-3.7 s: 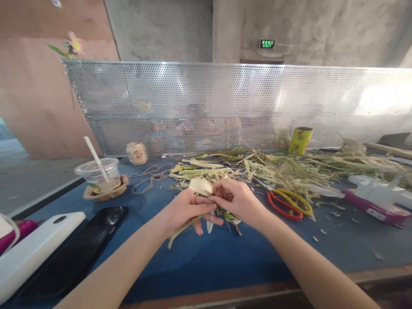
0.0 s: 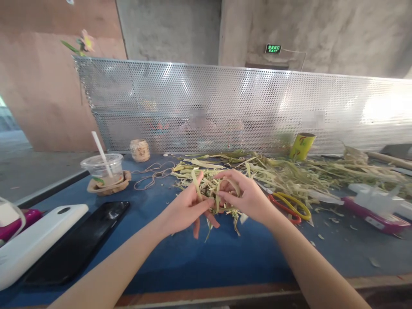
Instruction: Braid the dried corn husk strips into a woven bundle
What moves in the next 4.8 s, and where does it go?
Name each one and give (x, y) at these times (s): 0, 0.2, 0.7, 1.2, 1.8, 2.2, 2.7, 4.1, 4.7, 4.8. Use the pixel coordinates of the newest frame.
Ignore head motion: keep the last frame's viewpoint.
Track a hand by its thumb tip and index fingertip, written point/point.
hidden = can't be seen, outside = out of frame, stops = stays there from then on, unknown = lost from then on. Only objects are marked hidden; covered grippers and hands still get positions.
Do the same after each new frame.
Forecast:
pale corn husk strip braid: (214, 199) (216, 199) (215, 200) (216, 198) (219, 202) (219, 204) (212, 202) (205, 203) (211, 206) (211, 202)
left hand: (216, 199)/(196, 172) (221, 208)/(196, 169) (215, 206)/(188, 169) (213, 200)/(192, 169) (220, 207)/(197, 173) (220, 214)/(196, 173) (213, 199)/(203, 180) (220, 219)/(190, 176) (208, 187)/(189, 170) (208, 187)/(189, 170)
right hand: (220, 194)/(215, 179) (218, 192)/(216, 176) (232, 190)/(234, 172) (233, 184)/(229, 196) (228, 195)/(229, 206) (223, 192)/(223, 199) (229, 204)/(224, 182) (205, 199)/(200, 205) (211, 196)/(207, 191) (214, 192)/(208, 188)

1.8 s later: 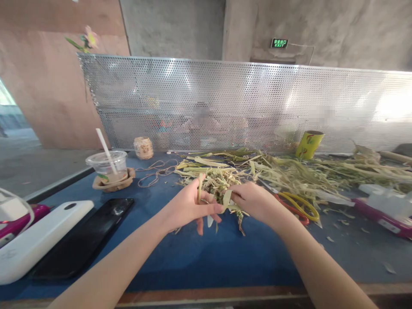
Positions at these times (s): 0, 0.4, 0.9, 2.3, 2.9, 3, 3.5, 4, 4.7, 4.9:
pale corn husk strip braid: (223, 201) (224, 203) (217, 200) (209, 201) (215, 204) (215, 201) (216, 210) (218, 212) (223, 215) (227, 221)
left hand: (224, 206)/(200, 171) (224, 213)/(200, 171) (217, 198)/(207, 177) (224, 219)/(193, 173) (212, 185)/(193, 168) (212, 185)/(193, 168) (216, 198)/(198, 172) (216, 209)/(211, 176) (221, 219)/(217, 182) (225, 222)/(211, 182)
right hand: (232, 194)/(234, 205) (227, 191)/(227, 198) (233, 203)/(229, 180) (210, 197)/(204, 204) (215, 195)/(211, 190) (218, 191)/(212, 187) (218, 200)/(199, 195) (226, 205)/(208, 179) (215, 195)/(212, 186) (213, 197)/(209, 185)

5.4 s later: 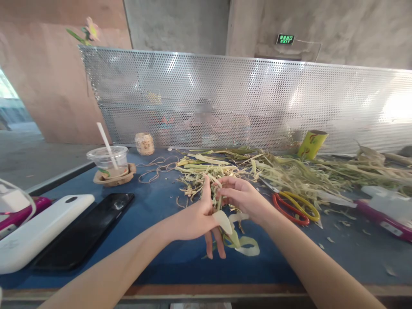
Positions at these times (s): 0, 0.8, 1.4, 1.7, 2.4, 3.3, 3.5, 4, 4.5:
pale corn husk strip braid: (225, 220) (214, 216) (211, 215) (210, 214) (218, 211) (217, 201) (214, 187) (215, 181) (213, 177)
left hand: (228, 218)/(207, 182) (221, 217)/(229, 199) (221, 217)/(226, 213) (217, 214)/(222, 216) (220, 201)/(220, 199) (217, 193)/(221, 196) (209, 181)/(211, 173) (208, 180)/(203, 167) (195, 176)/(201, 162)
right hand: (216, 190)/(216, 187) (222, 215)/(226, 223) (222, 217)/(213, 220) (220, 219)/(213, 226) (219, 192)/(208, 198) (224, 202)/(218, 192) (225, 200)/(230, 210) (225, 198)/(227, 205) (237, 196)/(241, 202)

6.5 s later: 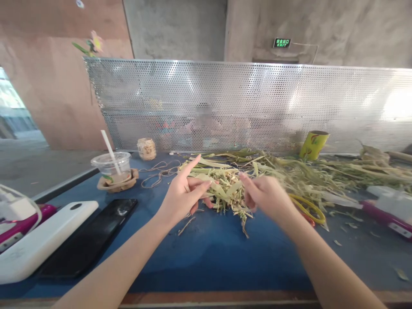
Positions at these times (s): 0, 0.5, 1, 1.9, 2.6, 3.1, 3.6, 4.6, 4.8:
pale corn husk strip braid: (218, 185) (218, 191) (218, 199) (219, 191) (220, 186) (224, 186) (224, 187) (225, 191) (221, 189)
left hand: (213, 181)/(195, 155) (221, 191)/(203, 157) (219, 191)/(202, 154) (214, 191)/(202, 150) (223, 203)/(190, 154) (215, 191)/(190, 150) (230, 204)/(191, 163) (221, 200)/(191, 155) (213, 183)/(180, 143)
right hand: (238, 174)/(246, 203) (219, 194)/(216, 191) (216, 201)/(218, 210) (213, 200)/(216, 200) (219, 190)/(219, 189) (222, 189)/(224, 185) (219, 191)/(224, 178) (222, 187)/(224, 183) (216, 197)/(216, 196)

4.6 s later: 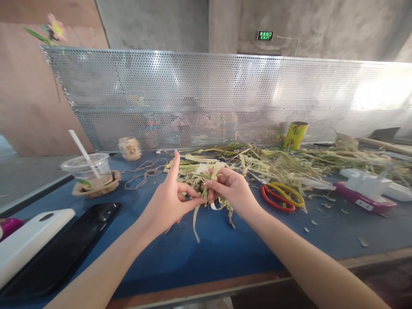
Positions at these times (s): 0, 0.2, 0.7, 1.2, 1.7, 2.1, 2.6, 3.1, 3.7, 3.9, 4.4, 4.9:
pale corn husk strip braid: (209, 185) (203, 184) (197, 195) (201, 189) (203, 186) (204, 188) (200, 187) (203, 184) (205, 181) (205, 181) (201, 192) (202, 188)
left hand: (204, 195)/(173, 152) (195, 178)/(158, 140) (194, 182)/(163, 149) (195, 187)/(183, 153) (203, 191)/(181, 151) (208, 202)/(179, 165) (192, 185)/(168, 139) (178, 182)/(192, 164) (178, 179)/(179, 146) (183, 189)/(179, 147) (201, 185)/(188, 165) (207, 194)/(183, 158)
right hand: (205, 182)/(207, 178) (198, 193)/(199, 191) (192, 204)/(193, 208) (199, 193)/(200, 195) (204, 181)/(204, 185) (200, 191)/(206, 183) (199, 194)/(201, 187) (201, 192)/(206, 189) (207, 178)/(210, 183) (207, 179)/(208, 181) (203, 191)/(200, 184) (207, 190)/(203, 178)

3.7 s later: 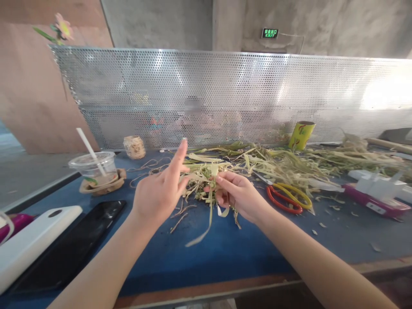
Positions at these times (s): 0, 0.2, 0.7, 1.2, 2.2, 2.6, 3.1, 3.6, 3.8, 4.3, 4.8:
pale corn husk strip braid: (211, 180) (212, 181) (207, 191) (208, 187) (207, 190) (208, 190) (205, 192) (209, 185) (215, 183) stops
left hand: (184, 177)/(186, 145) (190, 188)/(187, 146) (208, 184)/(193, 164) (214, 194)/(189, 157) (209, 197)/(175, 148) (210, 196)/(175, 144) (208, 186)/(176, 142) (203, 183)/(178, 137) (210, 196)/(186, 146) (215, 199)/(182, 152) (214, 198)/(183, 158)
right hand: (214, 177)/(216, 183) (214, 179)/(214, 180) (209, 191)/(206, 183) (213, 190)/(209, 177) (206, 201)/(204, 195) (206, 199)/(212, 198) (202, 199)/(208, 207) (210, 184)/(209, 184) (211, 184)/(213, 182) (211, 181)/(215, 184) (210, 187)/(214, 183)

